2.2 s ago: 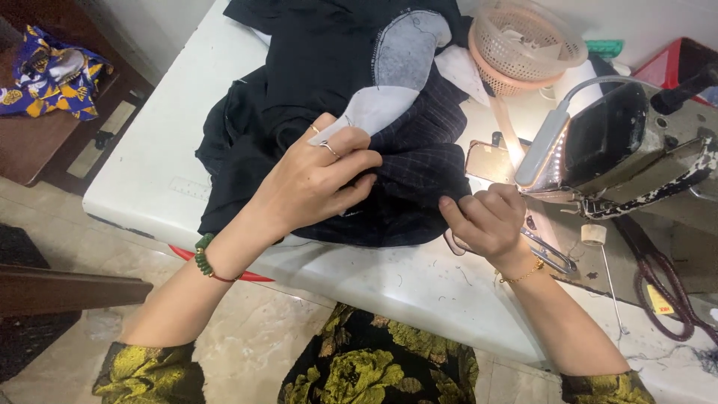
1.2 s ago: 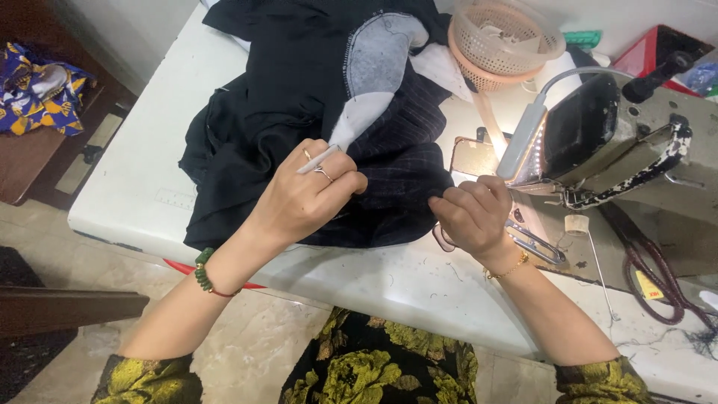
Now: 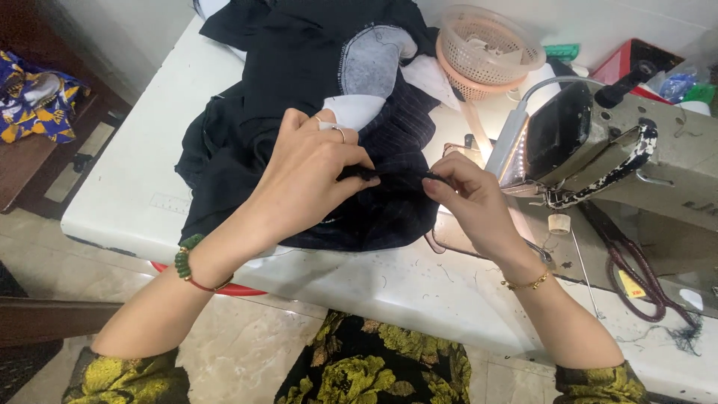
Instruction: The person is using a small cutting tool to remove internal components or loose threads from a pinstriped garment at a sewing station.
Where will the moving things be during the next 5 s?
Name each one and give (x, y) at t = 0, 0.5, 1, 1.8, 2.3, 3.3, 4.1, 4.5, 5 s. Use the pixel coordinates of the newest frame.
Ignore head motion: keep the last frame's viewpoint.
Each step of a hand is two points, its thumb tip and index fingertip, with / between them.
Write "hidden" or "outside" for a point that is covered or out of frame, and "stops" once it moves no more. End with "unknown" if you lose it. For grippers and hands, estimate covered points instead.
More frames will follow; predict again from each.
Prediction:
dark pinstriped garment with pale lining: (314, 129) (316, 136) (284, 85) (328, 141) (327, 151) (306, 143) (269, 124) (244, 123) (258, 73)
left hand: (368, 182)/(367, 175) (354, 153)/(362, 147) (296, 19)/(291, 30) (437, 261)/(442, 254) (419, 275)/(431, 219) (404, 206)/(408, 202) (162, 89)/(141, 122) (175, 87)/(159, 99) unknown
right hand: (423, 180)/(424, 183) (422, 193)/(430, 199) (371, 14)/(379, 22) (459, 210)/(455, 211) (465, 217)/(451, 211) (489, 235)/(486, 221) (314, 148)/(314, 137) (273, 132)/(252, 128) outside

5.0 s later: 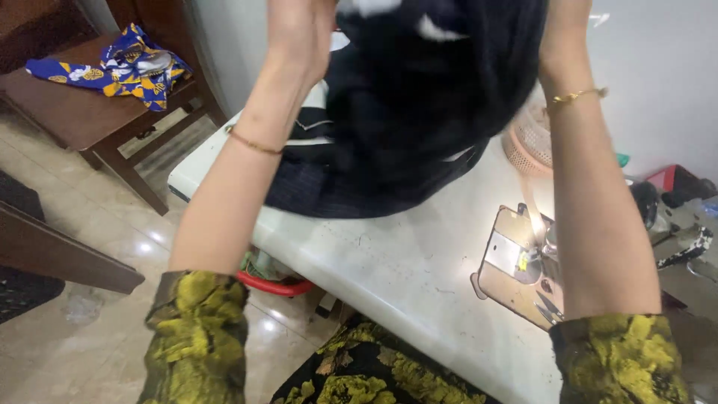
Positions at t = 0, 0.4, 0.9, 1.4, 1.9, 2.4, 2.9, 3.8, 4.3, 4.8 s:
dark pinstriped garment with pale lining: (398, 101) (385, 151) (380, 152) (381, 155) (382, 159) (385, 160) (386, 155) (385, 148) (395, 151) (397, 153)
right hand: (447, 39)/(452, 30) (404, 207)/(402, 196) (418, 225)/(418, 220) (418, 215)/(433, 205) (428, 226)/(433, 226) (431, 233)/(442, 216) (441, 217)/(436, 209) (431, 204)/(428, 190) (503, 105)/(457, 119) (495, 103)/(493, 125)

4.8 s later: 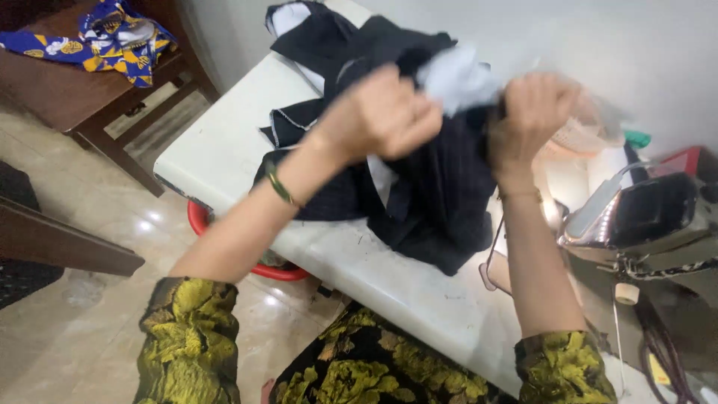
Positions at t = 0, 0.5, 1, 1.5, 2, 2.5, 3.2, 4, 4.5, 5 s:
dark pinstriped garment with pale lining: (404, 140) (394, 131) (384, 101) (393, 107) (396, 133) (414, 159) (437, 160) (437, 167) (414, 162) (407, 162)
small metal thread snips: (579, 317) (579, 317) (579, 317) (579, 317) (579, 317) (579, 317) (583, 293) (598, 290) (610, 289) (610, 289)
left hand: (441, 111)/(431, 109) (436, 170)/(436, 170) (432, 135)/(425, 158) (476, 175)/(474, 189) (495, 233)/(491, 246) (500, 268)/(499, 273) (504, 256)/(518, 256) (498, 250)/(516, 245) (500, 242)/(522, 234) (495, 243)/(519, 238)
right hand: (518, 82)/(513, 107) (429, 264)/(448, 232) (416, 189)/(427, 177) (427, 215)/(428, 205) (506, 239)/(490, 223) (504, 240)/(514, 245) (532, 286)/(539, 271) (542, 267)/(543, 260) (530, 252)/(546, 245) (525, 291)/(539, 280)

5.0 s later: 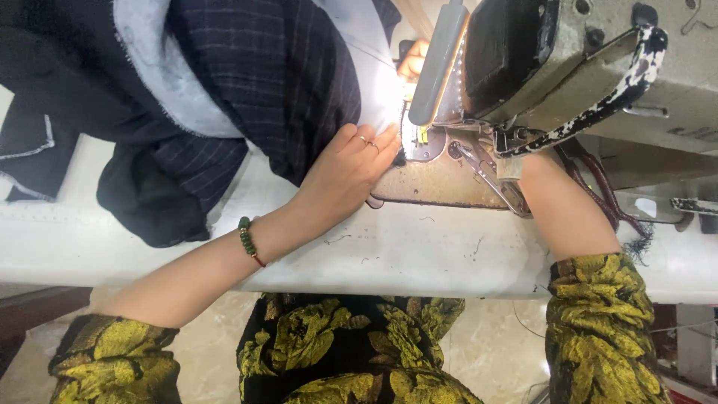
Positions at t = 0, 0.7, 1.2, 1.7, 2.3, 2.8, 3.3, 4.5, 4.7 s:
dark pinstriped garment with pale lining: (224, 90) (261, 93) (258, 88) (256, 88) (263, 85) (263, 91) (260, 96) (271, 123) (267, 112)
left hand: (373, 156)/(400, 135) (411, 176)/(427, 156) (406, 174)/(427, 161) (405, 173)/(425, 159) (400, 175)/(423, 158) (405, 170)/(423, 155) (404, 171)/(426, 158) (396, 224)/(403, 217) (401, 243)/(412, 180)
right hand: (442, 179)/(455, 160) (428, 152)/(439, 125) (431, 157)/(432, 146) (460, 158)/(464, 149) (598, 224)/(605, 201) outside/(703, 268) outside/(691, 275) (410, 225)/(411, 215) (417, 212)/(414, 214)

